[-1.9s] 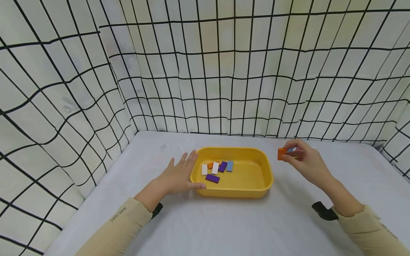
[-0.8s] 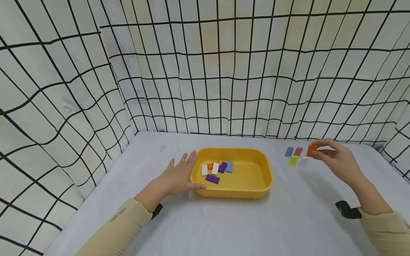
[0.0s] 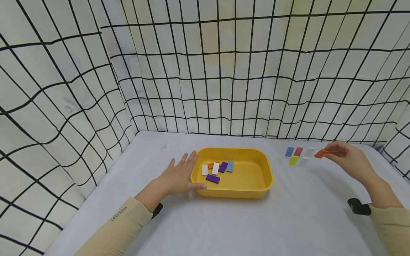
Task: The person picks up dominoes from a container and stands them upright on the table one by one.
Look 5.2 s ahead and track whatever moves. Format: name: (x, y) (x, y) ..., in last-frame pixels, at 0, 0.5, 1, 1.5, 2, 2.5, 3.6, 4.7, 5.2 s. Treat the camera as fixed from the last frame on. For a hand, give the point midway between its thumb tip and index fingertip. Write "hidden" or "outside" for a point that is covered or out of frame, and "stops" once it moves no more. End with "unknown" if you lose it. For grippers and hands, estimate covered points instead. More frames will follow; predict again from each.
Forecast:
orange domino: (321, 154) (320, 157) (316, 162) stops
right hand: (314, 152) (314, 156) (310, 160) (308, 160) (308, 160) (315, 154) (287, 150) (247, 156) (230, 160)

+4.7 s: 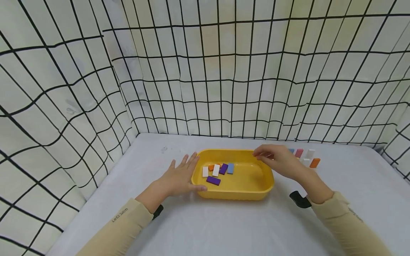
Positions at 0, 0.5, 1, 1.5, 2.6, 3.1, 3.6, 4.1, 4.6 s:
purple domino: (213, 181) (213, 181) (213, 181) (213, 181) (212, 180) (213, 180) (214, 181) (216, 182) (222, 174)
right hand: (248, 157) (231, 161) (214, 168) (206, 175) (203, 180) (205, 181) (206, 181) (207, 181) (213, 173)

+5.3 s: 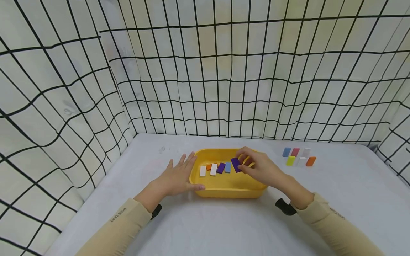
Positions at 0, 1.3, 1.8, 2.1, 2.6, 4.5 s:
purple domino: (236, 165) (272, 155) (285, 155) (292, 155) (297, 158) (294, 169)
right hand: (229, 163) (263, 154) (276, 154) (283, 153) (289, 155) (286, 169)

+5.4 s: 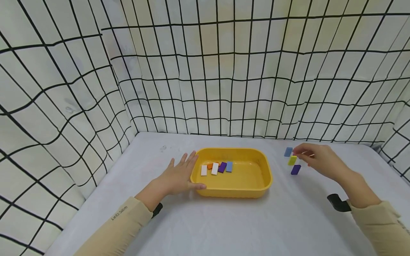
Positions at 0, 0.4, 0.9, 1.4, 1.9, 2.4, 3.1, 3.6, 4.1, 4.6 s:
light blue domino: (229, 166) (229, 166) (229, 166) (229, 166) (229, 166) (229, 169) (230, 171) (233, 172) (235, 175) (236, 174)
right hand: (285, 155) (271, 156) (250, 160) (237, 164) (227, 168) (221, 169) (219, 171) (225, 173) (230, 176) (229, 174)

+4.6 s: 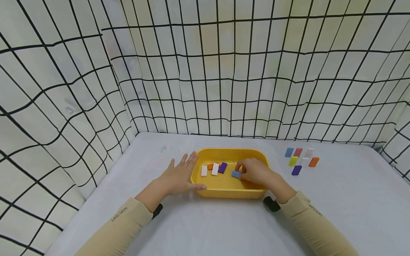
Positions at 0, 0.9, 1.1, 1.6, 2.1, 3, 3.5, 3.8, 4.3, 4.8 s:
light blue domino: (236, 174) (236, 168) (238, 164) (244, 161) (252, 156) (271, 150) (291, 149) (300, 150) (311, 156) (312, 163)
right hand: (230, 175) (231, 166) (232, 162) (235, 157) (243, 153) (264, 149) (284, 147) (294, 148) (303, 154) (304, 162)

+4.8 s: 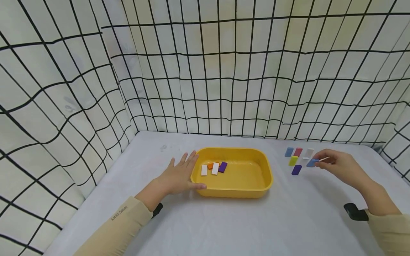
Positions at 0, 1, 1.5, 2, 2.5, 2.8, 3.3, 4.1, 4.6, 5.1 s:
right hand: (304, 162) (302, 168) (302, 166) (307, 159) (298, 151) (288, 151) (266, 151) (234, 157) (221, 162) (217, 167)

